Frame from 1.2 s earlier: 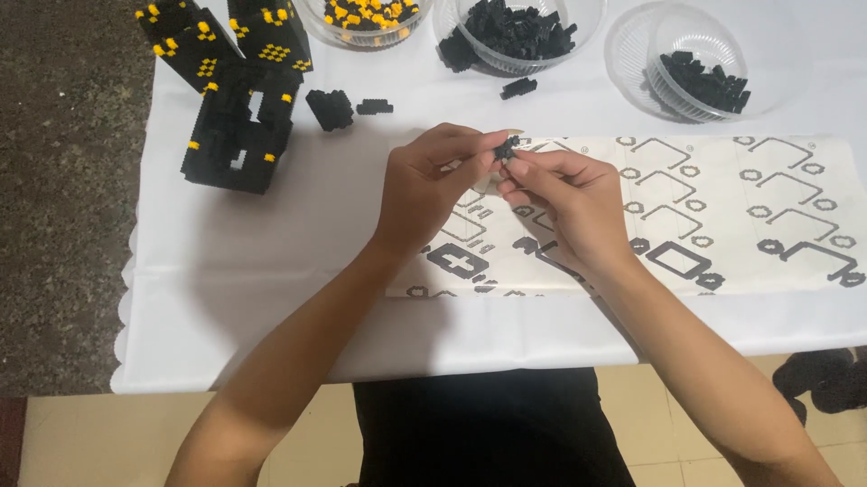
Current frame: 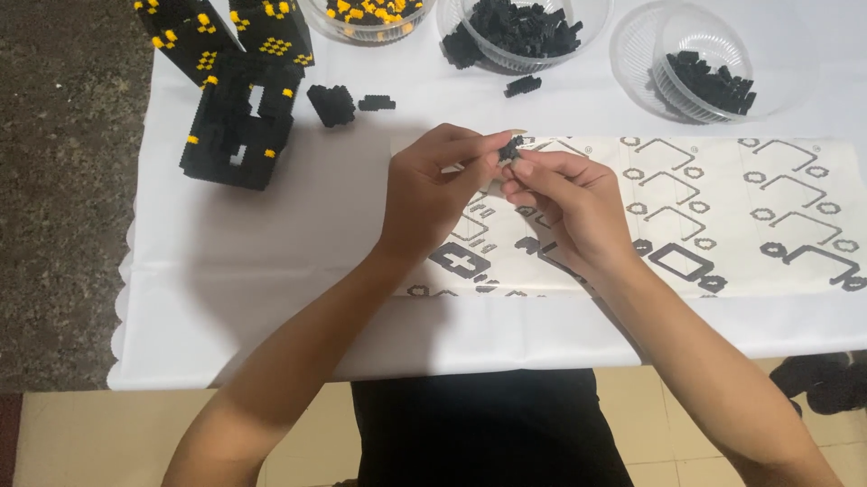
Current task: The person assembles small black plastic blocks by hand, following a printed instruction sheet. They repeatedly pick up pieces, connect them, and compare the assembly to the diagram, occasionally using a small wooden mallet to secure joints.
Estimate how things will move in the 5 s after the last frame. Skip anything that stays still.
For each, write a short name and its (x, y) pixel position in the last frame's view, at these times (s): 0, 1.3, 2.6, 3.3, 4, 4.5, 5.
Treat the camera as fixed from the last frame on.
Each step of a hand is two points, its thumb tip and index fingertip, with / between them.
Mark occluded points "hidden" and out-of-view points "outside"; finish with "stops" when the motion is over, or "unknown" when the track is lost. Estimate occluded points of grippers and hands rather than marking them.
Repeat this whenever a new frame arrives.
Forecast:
small black block assembly: (509, 150) (504, 144) (500, 174) (499, 174) (499, 172) (499, 173) (409, 56)
left hand: (488, 159)/(502, 133) (484, 147)/(496, 124) (489, 184)/(493, 143) (490, 181)/(492, 143) (487, 183)/(492, 144) (489, 185)/(492, 147) (404, 66)/(411, 41)
right hand: (519, 165)/(510, 160) (516, 155)/(508, 152) (569, 173)/(558, 149) (588, 177)/(571, 169) (583, 183)/(568, 175) (577, 198)/(563, 193) (567, 168)/(554, 152)

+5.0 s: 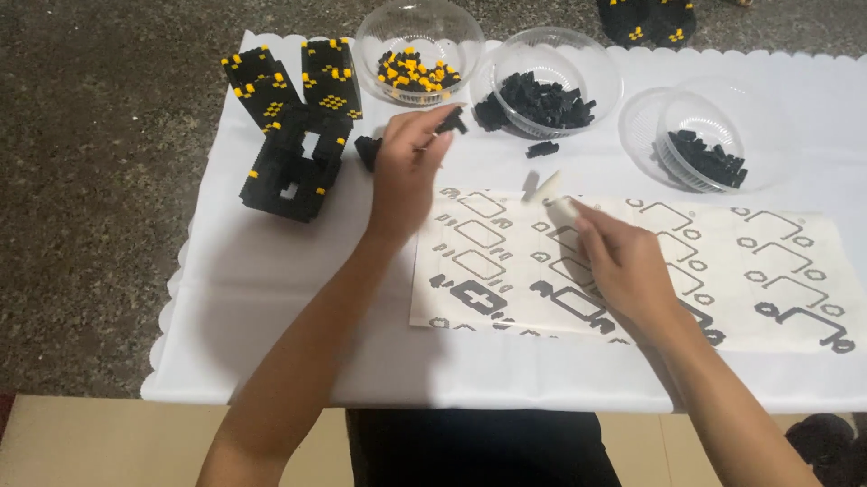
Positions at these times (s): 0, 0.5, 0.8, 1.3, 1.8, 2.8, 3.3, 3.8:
small black block assembly: (452, 122) (451, 131) (437, 123) (531, 184) (533, 191) (531, 190) (529, 191) (523, 187)
left hand: (448, 130)/(455, 110) (442, 137)/(444, 116) (436, 135)/(440, 109) (525, 194)/(524, 170) (532, 204)/(534, 171) (536, 201)/(539, 166) (529, 202)/(532, 170) (524, 193)/(531, 168)
right hand: (582, 224)/(570, 210) (548, 195)/(543, 187) (587, 175)/(576, 178) (540, 218)/(537, 187) (547, 214)/(546, 192) (549, 211)/(545, 194) (565, 147)/(558, 132) (547, 112)/(529, 102)

